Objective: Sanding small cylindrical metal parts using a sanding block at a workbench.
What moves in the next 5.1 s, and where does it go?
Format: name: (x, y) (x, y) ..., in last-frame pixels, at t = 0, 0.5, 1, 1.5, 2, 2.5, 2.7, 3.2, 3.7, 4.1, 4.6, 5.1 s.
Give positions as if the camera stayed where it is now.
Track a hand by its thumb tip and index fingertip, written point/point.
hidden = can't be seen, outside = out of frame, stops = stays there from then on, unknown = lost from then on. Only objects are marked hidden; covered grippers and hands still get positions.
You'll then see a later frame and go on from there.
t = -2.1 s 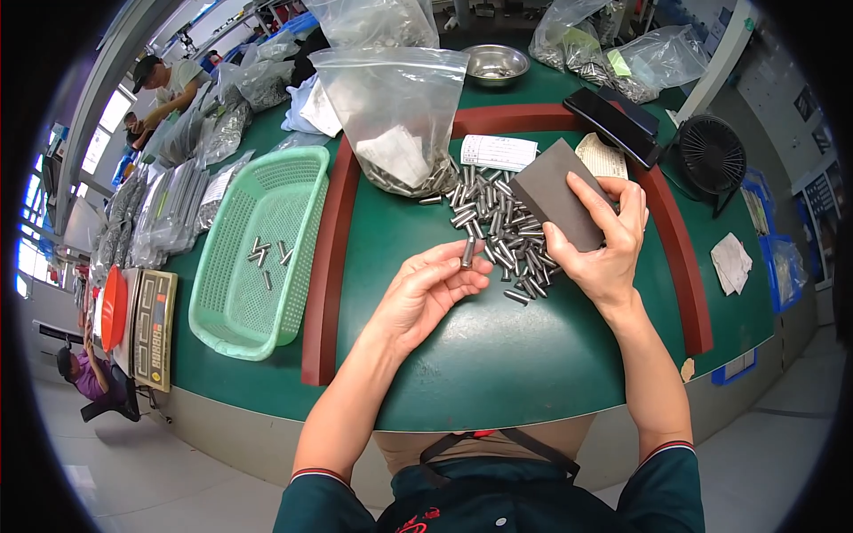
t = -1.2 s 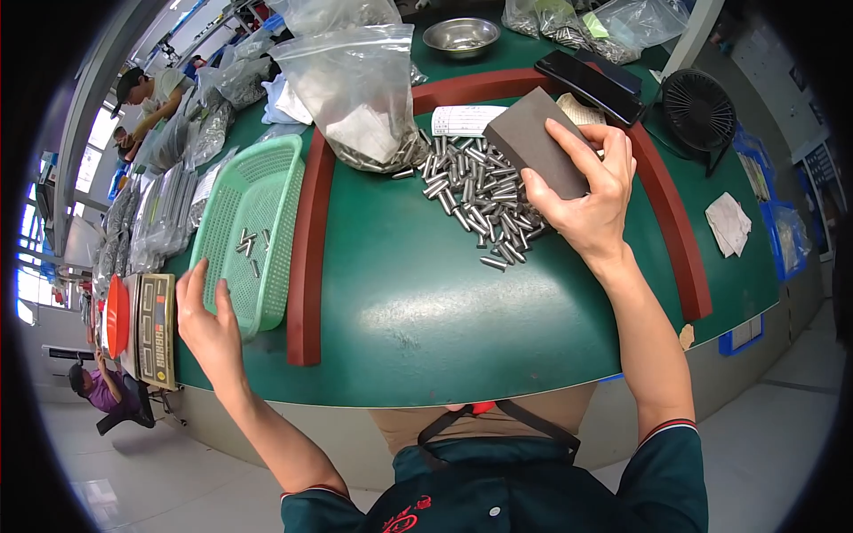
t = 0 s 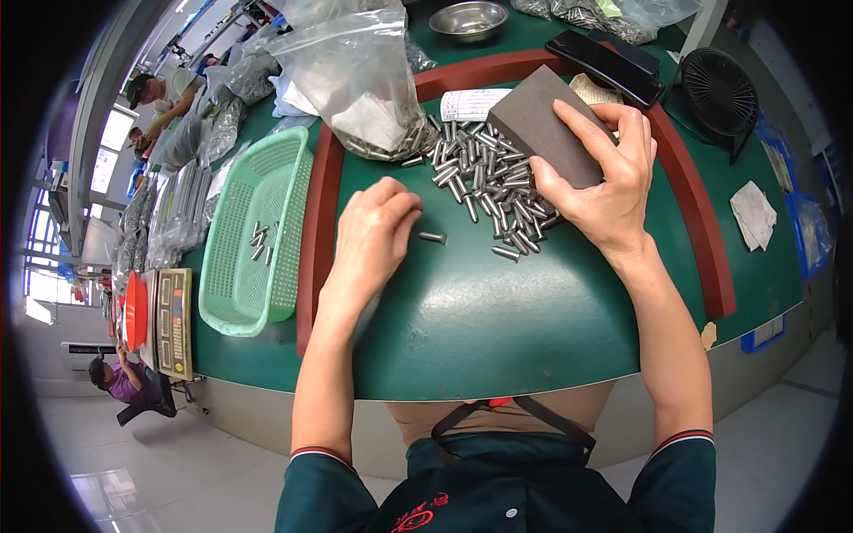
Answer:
dark gray sanding block: (552, 131) (547, 133) (544, 131) (549, 129) (553, 135) (550, 138) (548, 139) (523, 156) (487, 169) (512, 158) (469, 177) (507, 166)
small cylindrical metal pin: (432, 237) (421, 255) (411, 214) (416, 197) (418, 202) (421, 205) (423, 206) (428, 209) (457, 218) (449, 216) (417, 222) (383, 229)
left hand: (410, 215)/(410, 205) (417, 264)/(417, 244) (403, 232)/(401, 222) (406, 210)/(405, 201) (400, 210)/(419, 200) (403, 210)/(426, 200) (406, 210)/(428, 200) (415, 212)/(433, 207) (439, 224)/(455, 224) (437, 223)/(454, 221) (448, 230)/(466, 236) (374, 236)/(398, 234)
right hand: (536, 166)/(552, 111) (535, 170)/(549, 113) (532, 170)/(546, 111) (536, 169)/(549, 110) (547, 177)/(554, 115) (543, 179)/(548, 119) (541, 179)/(546, 120) (521, 201)/(523, 137) (483, 221)/(482, 153) (502, 199)/(512, 136) (477, 227)/(467, 156) (494, 224)/(502, 150)

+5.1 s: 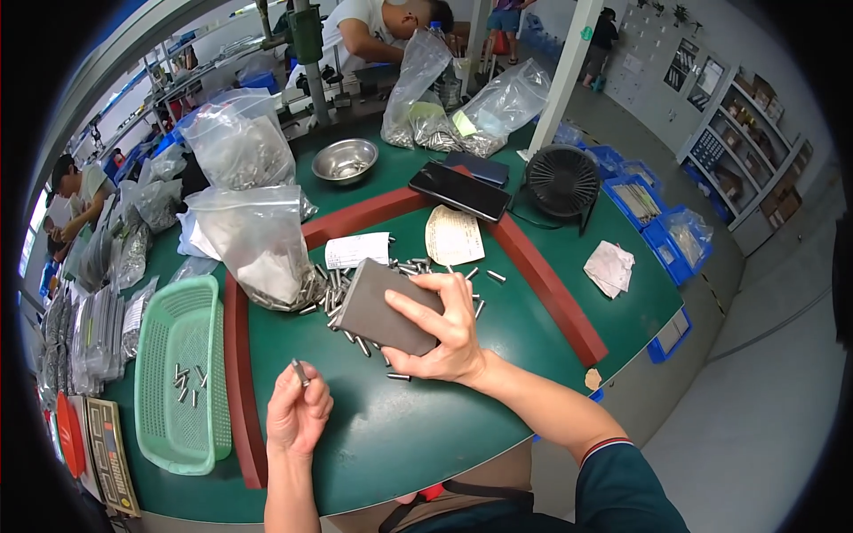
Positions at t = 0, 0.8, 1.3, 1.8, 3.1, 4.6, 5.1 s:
dark gray sanding block: (388, 308) (378, 316) (357, 342) (400, 291) stops
small cylindrical metal pin: (300, 372) (331, 352) (340, 359) (350, 366) (340, 361) (324, 355) (327, 355)
left hand: (295, 378)/(312, 374) (320, 357)/(332, 352) (348, 365)/(353, 362) (338, 368)/(350, 367) (328, 355)/(349, 361) (305, 352)/(319, 350) (309, 351)/(320, 351)
right hand: (386, 354)/(383, 298) (384, 355)/(377, 302) (367, 381)/(351, 329) (397, 325)/(400, 274) stops

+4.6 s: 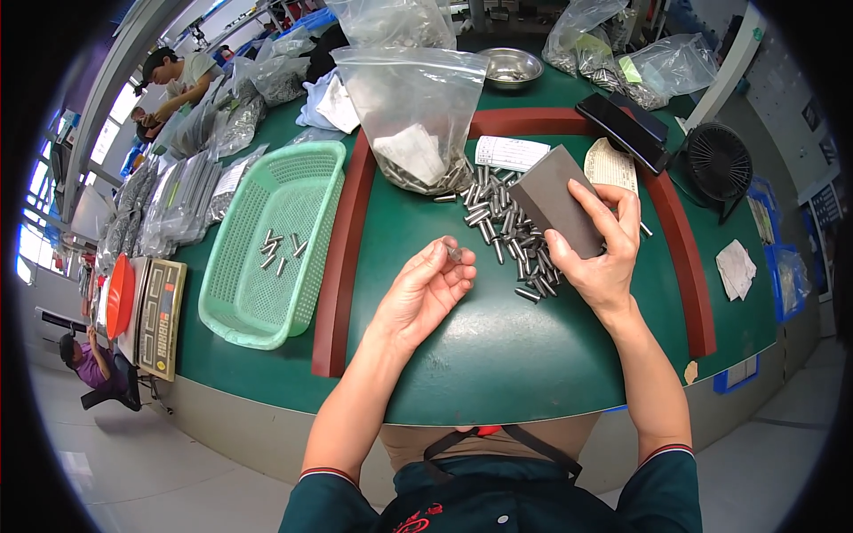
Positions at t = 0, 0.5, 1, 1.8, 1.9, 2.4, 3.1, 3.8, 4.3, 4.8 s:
dark gray sanding block: (562, 204) (561, 205) (560, 205) (539, 220) (540, 219) (520, 234) (490, 273) (534, 217) (507, 244) (510, 243)
left hand: (433, 243)/(447, 245) (436, 244)/(448, 247) (439, 248)/(453, 245) (442, 250)/(456, 253) (444, 248)/(455, 252) (447, 255)/(460, 248) (458, 258)/(466, 255) (444, 259)/(453, 245) (445, 256)/(449, 243) (444, 261)/(443, 244)
right hand: (546, 239)/(567, 187) (545, 240)/(566, 188) (545, 241)/(564, 188) (528, 257)/(542, 201) (529, 256)/(543, 201) (514, 281)/(521, 221) (496, 309)/(490, 252) (518, 265)/(532, 211) (515, 277)/(521, 220) (515, 275)/(524, 221)

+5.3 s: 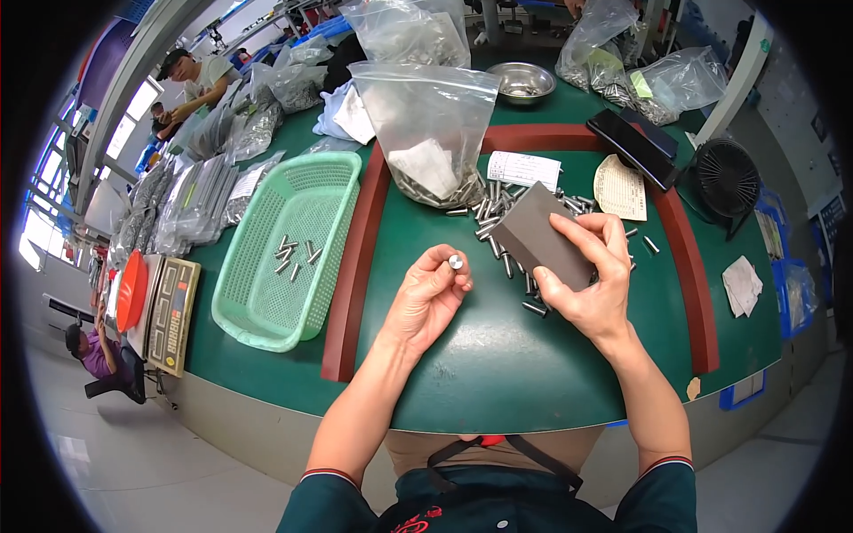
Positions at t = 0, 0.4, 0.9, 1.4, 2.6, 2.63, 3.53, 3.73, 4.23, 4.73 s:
dark gray sanding block: (544, 240) (543, 235) (522, 248) (500, 284) (546, 235) (541, 238) (547, 227) (553, 227) (537, 230) (501, 256)
small cylindrical metal pin: (456, 263) (471, 267) (477, 271) hidden (468, 266) (468, 267) (478, 279) (474, 271) (478, 276) (479, 279)
left hand: (443, 266)/(448, 255) (456, 272)/(462, 257) (458, 275)/(465, 263) (453, 270)/(469, 257) (449, 265)/(464, 263) (450, 265)/(464, 262) (462, 276)/(475, 275) (457, 265)/(474, 269) (462, 275)/(471, 272) (461, 278)/(473, 283)
right hand: (535, 277)/(550, 222) (521, 287)/(532, 233) (519, 288)/(529, 232) (497, 326)/(496, 272) (532, 274)/(550, 219) (530, 278)/(547, 222) (535, 255)/(552, 207) (538, 262)/(558, 209) (519, 263)/(540, 209) (499, 298)/(508, 239)

